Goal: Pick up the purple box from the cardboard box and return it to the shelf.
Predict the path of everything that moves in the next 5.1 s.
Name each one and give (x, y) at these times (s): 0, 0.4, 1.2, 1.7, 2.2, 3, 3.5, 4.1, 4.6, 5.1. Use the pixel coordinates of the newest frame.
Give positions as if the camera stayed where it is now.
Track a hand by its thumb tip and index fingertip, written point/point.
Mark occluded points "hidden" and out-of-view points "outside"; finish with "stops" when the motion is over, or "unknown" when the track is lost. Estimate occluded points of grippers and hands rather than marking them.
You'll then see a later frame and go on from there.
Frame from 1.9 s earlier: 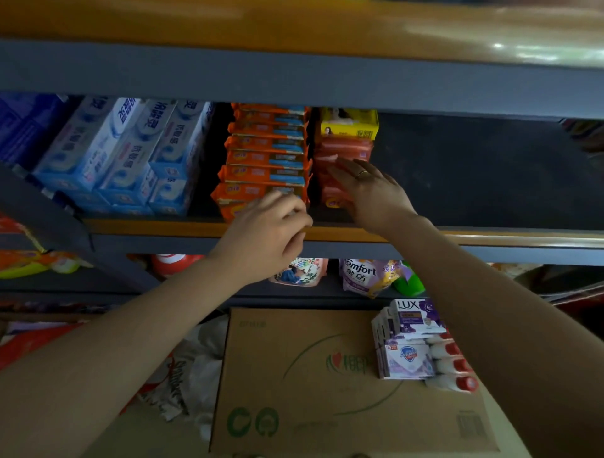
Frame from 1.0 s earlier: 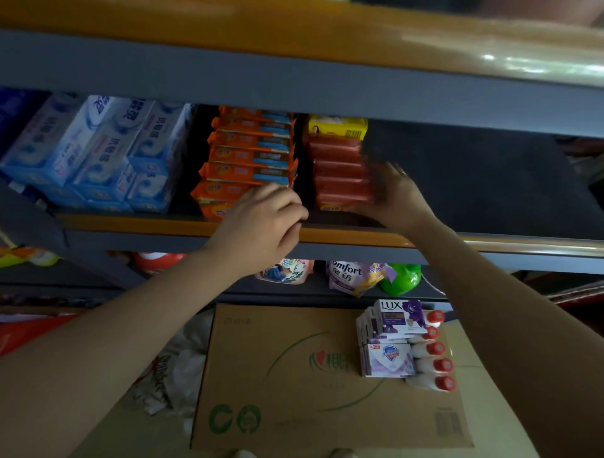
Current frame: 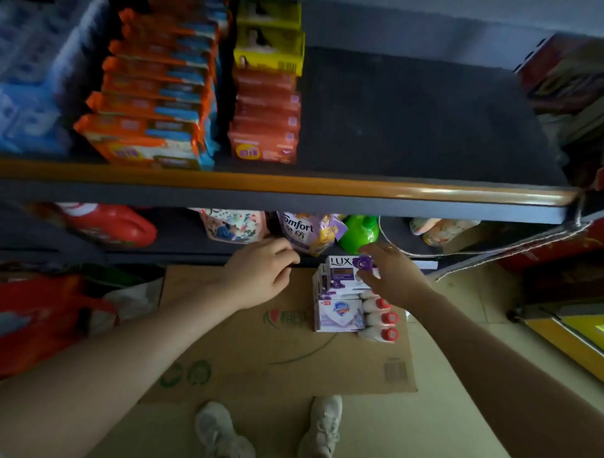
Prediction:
purple LUX soap box: (350, 272) (346, 273) (448, 239) (367, 93) (382, 65) (382, 65) (330, 45) stops
purple LUX soap box: (325, 280) (327, 282) (353, 252) (320, 136) (352, 135) (346, 83) (325, 75) stops
purple LUX soap box: hidden hidden (338, 283) (338, 283) (338, 283) (338, 283) (338, 283) (338, 283) (328, 282) (361, 255)
left hand: (290, 267)/(295, 263) (324, 295)/(312, 264) (360, 279)/(334, 230) (329, 161)/(295, 114) (362, 161)/(337, 102) (304, 150)/(288, 83) (297, 148)/(289, 79) (315, 269)/(324, 249) (324, 324)/(318, 295) (330, 296)/(320, 263)
right hand: (358, 269)/(359, 249) (353, 290)/(350, 249) (419, 272)/(445, 222) (351, 116)/(375, 81) (373, 84)/(367, 73) (345, 103)/(362, 57) (328, 91)/(344, 53) (348, 289)/(346, 279) (343, 283)/(334, 258) (366, 273)/(368, 237)

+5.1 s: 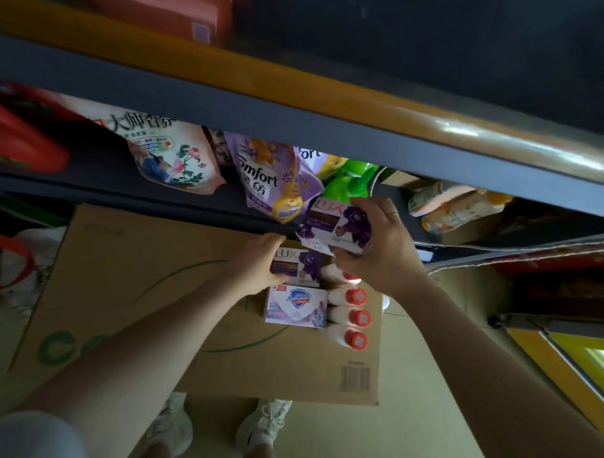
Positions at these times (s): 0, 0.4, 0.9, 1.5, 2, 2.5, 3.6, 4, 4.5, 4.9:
pink soap package: (165, 19) (165, 19) (165, 19) (165, 19) (165, 19) (165, 19) (204, 42) (185, 17) (180, 36) (180, 37)
purple LUX soap box: (335, 227) (342, 237) (317, 237) (342, 192) outside outside outside stops
purple LUX soap box: (296, 265) (296, 267) (249, 260) hidden hidden hidden hidden hidden hidden hidden
left hand: (290, 275)/(285, 231) (285, 282)/(282, 244) (241, 285)/(230, 240) (159, 288)/(152, 213) outside outside (184, 5)/outside outside (140, 9)/outside (125, 23)/outside
right hand: (336, 254)/(351, 203) (335, 265)/(360, 213) (312, 266)/(335, 216) (352, 213)/(348, 158) outside outside (318, 17)/outside outside outside outside

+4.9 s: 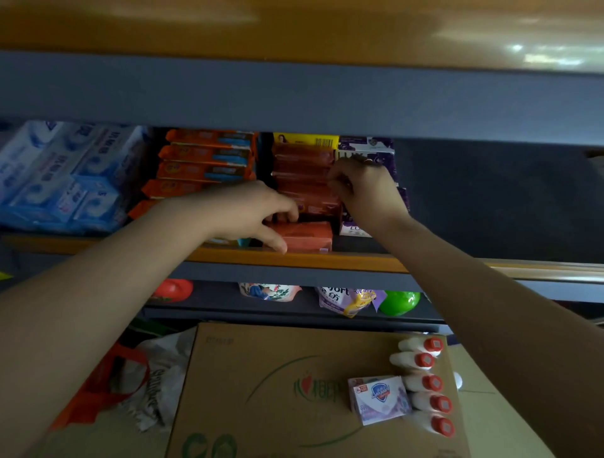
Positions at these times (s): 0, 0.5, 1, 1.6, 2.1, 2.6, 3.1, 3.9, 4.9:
pink soap package: (300, 237) (303, 235) (307, 227) (305, 219) (305, 223) (295, 223) stops
pair of lilac Safeguard soap boxes: (380, 398) (380, 398) (380, 398) (380, 398) (380, 398) (380, 398) (372, 398) (471, 384) (431, 156)
lilac Safeguard soap box: hidden hidden hidden hidden hidden hidden hidden (366, 389) (418, 211)
left hand: (288, 251)/(299, 218) (297, 239)/(298, 220) (305, 226)/(313, 194) (297, 223)/(309, 179) (288, 222)/(299, 190) (332, 378)/(340, 369) (346, 418)/(338, 379) (371, 428)/(349, 381) (430, 244)/(397, 188)
right hand: (335, 176)/(329, 176) (342, 187)/(338, 180) (338, 184)/(335, 170) (335, 186)/(333, 184) (344, 211)/(335, 205) (416, 366)/(406, 358) (386, 402)/(373, 367) (473, 421)/(467, 358) (432, 175)/(448, 151)

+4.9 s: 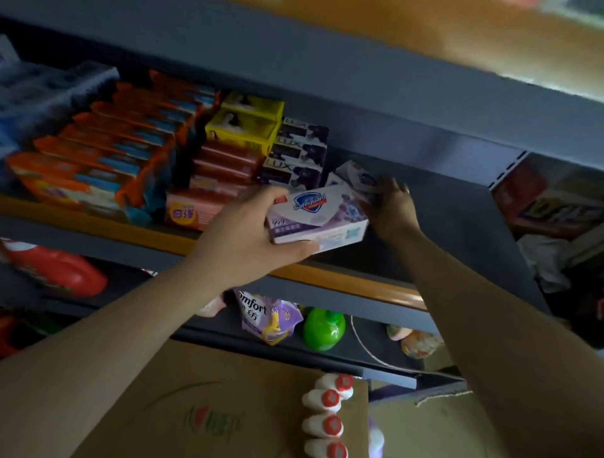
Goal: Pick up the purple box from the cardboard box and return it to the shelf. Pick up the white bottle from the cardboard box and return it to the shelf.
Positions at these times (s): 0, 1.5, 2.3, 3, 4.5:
pair of lilac Safeguard soap boxes: (357, 181) (352, 153) stops
lilac Safeguard soap box: (317, 216) (342, 179) (351, 177) stops
white bottle with red cap: (336, 384) (336, 384) (336, 384) (369, 398) (437, 203)
white bottle with red cap: (323, 399) (323, 399) (323, 399) (321, 390) (406, 258)
left hand: (316, 246)/(298, 188) (306, 219)/(314, 195) (304, 406)/(309, 374) (328, 403)/(327, 378) (445, 264)/(417, 235)
right hand: (356, 200)/(376, 182) (351, 189)/(361, 165) (368, 391)/(362, 370) (367, 387)/(370, 380) (423, 214)/(436, 194)

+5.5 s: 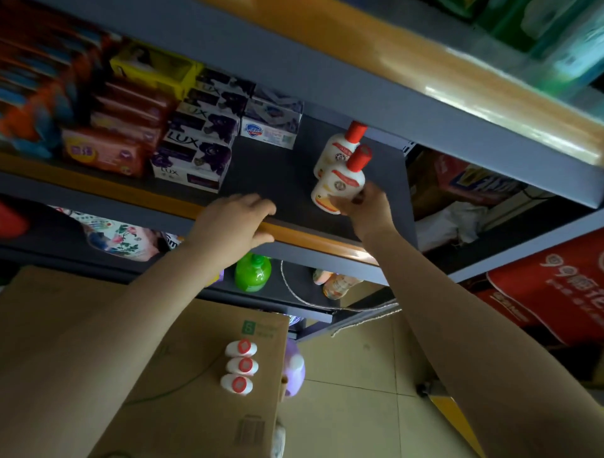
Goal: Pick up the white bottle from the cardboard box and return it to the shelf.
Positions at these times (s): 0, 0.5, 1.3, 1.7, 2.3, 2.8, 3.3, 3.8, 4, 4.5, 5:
white bottle with red cap: (339, 153) (339, 153) (342, 149) (344, 147) (367, 154) (366, 135) (355, 122) (367, 138) (367, 138) hidden hidden
white bottle with red cap: (341, 183) (338, 162) (339, 161) (317, 159) (327, 159) (341, 157) stops
left hand: (273, 232)/(271, 207) (255, 237)/(259, 223) (345, 175)/(337, 136) (321, 167)/(324, 144) (323, 175)/(327, 144) (330, 170)/(326, 156) (346, 180)/(331, 119) (338, 182)/(340, 143) (321, 197)/(327, 156) (214, 352)/(224, 343) (230, 370)/(239, 352)
right hand: (330, 197)/(342, 184) (335, 181)/(342, 168) (356, 168)/(349, 153) (338, 137)/(344, 143) (340, 165)/(356, 151) (350, 160)/(353, 148) (359, 175)/(352, 137) (341, 172)/(358, 143) (359, 190)/(381, 171) (267, 336)/(260, 326) (241, 336)/(243, 320)

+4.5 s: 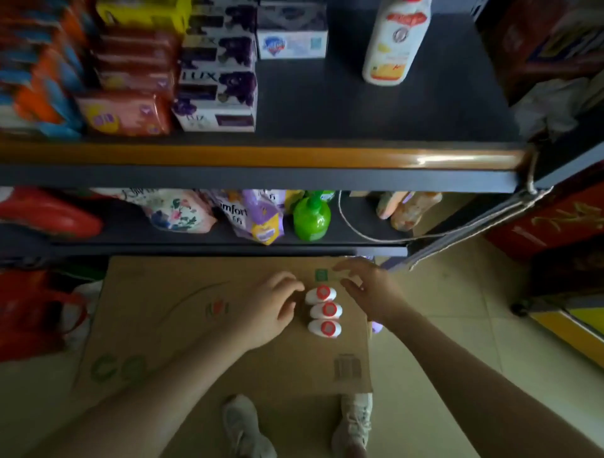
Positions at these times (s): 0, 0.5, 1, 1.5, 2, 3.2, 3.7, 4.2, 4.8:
white bottle with red cap: (321, 295) (315, 285) (343, 268) (393, 262) (434, 70) (413, 30) stops
white bottle with red cap: (326, 311) (326, 311) (325, 302) (313, 289) (373, 167) (413, 83) (402, 73) stops
white bottle with red cap: (325, 328) (325, 328) (325, 328) (325, 328) (325, 328) (325, 328) (325, 328) (323, 333) (378, 285)
left hand: (296, 303)/(303, 293) (315, 318)/(318, 300) (327, 312)/(323, 300) (321, 296)/(313, 272) (385, 189)/(389, 130) (364, 118)/(364, 96) (333, 223)/(344, 212) (324, 344)/(325, 318) (393, 298)/(383, 266)
right hand: (345, 279)/(335, 270) (316, 285)/(314, 269) (343, 268)/(345, 257) (393, 262)/(390, 248) (424, 81)/(438, 52) (413, 88)/(421, 57) (434, 88)/(462, 68) (399, 260)/(390, 262) (378, 295)/(373, 265)

